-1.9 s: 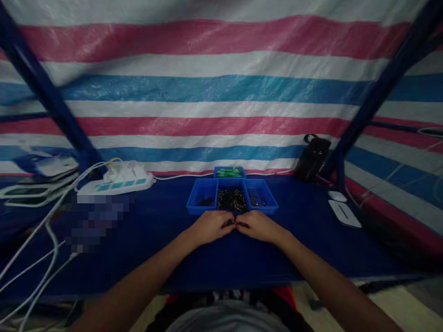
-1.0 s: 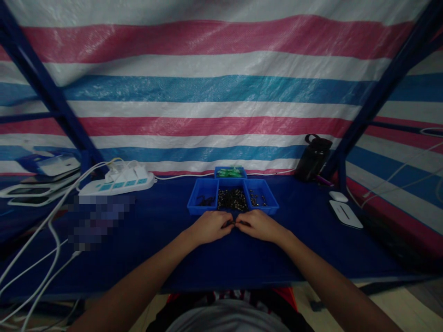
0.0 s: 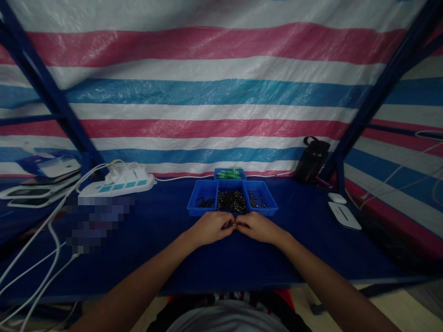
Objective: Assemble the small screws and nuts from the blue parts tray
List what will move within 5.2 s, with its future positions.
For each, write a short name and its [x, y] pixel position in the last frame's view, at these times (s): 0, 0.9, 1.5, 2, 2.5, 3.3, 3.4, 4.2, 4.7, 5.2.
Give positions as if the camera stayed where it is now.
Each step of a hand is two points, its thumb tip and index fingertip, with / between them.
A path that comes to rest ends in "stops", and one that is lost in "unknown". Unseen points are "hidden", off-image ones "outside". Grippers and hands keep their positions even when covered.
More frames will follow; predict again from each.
small silver screw with nut: [235, 224] [233, 224] [247, 202] [257, 196] hidden hidden hidden hidden hidden hidden
left hand: [233, 227]/[232, 227] [231, 227]/[231, 227] [227, 223]/[225, 217] [226, 223]/[225, 215] [226, 222]/[226, 210] [228, 222]/[226, 211] [227, 222]/[227, 209] [227, 222]/[225, 217] [227, 221]/[226, 207] [226, 221]/[224, 216]
right hand: [237, 227]/[237, 231] [238, 228]/[239, 231] [249, 205]/[250, 209] [259, 196]/[258, 196] [237, 230]/[235, 231] [238, 228]/[235, 228] stops

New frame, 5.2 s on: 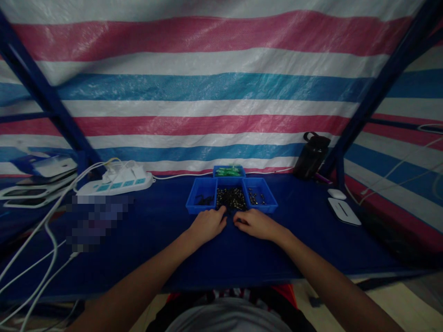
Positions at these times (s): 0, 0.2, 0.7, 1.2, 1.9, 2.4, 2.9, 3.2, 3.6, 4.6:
left hand: [226, 218]/[224, 214] [225, 218]/[224, 214] [226, 219]/[227, 208] [227, 219]/[227, 214] [226, 220]/[226, 217] [228, 221]/[227, 222] [230, 226]/[229, 224] [230, 223]/[228, 223] [230, 219]/[228, 221] [232, 221]/[233, 221]
right hand: [238, 225]/[235, 225] [237, 225]/[233, 222] [237, 225]/[232, 220] [237, 225]/[230, 215] [237, 225]/[232, 220] [237, 225]/[235, 223] stops

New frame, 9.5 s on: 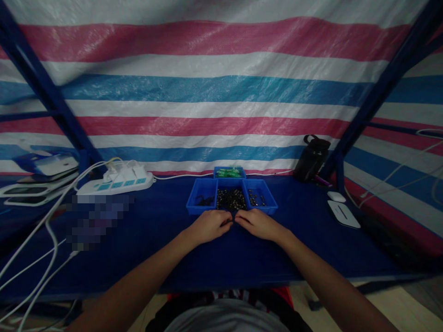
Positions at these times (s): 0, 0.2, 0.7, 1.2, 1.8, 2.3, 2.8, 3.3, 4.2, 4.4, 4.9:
right hand: [236, 220]/[236, 224] [236, 226]/[236, 227] [236, 225]/[238, 226] [235, 226]/[235, 225] [235, 230]/[238, 232] [235, 228]/[239, 228] [234, 232]/[235, 227] [236, 221]/[235, 223] [237, 230]/[238, 231] [237, 227]/[238, 229] [235, 231]/[234, 226]

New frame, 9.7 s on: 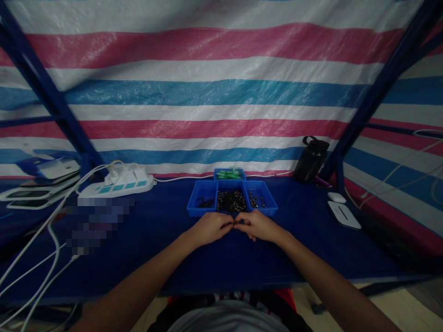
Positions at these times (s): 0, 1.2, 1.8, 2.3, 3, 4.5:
left hand: [232, 226]/[232, 229] [232, 227]/[230, 231] [232, 226]/[229, 229] [236, 230]/[238, 231] [236, 232]/[239, 231] [214, 200]/[212, 202]
right hand: [235, 227]/[235, 228] [236, 229]/[237, 227] [237, 223]/[236, 223] [237, 231]/[240, 232] [237, 232]/[240, 232] [236, 225]/[231, 215]

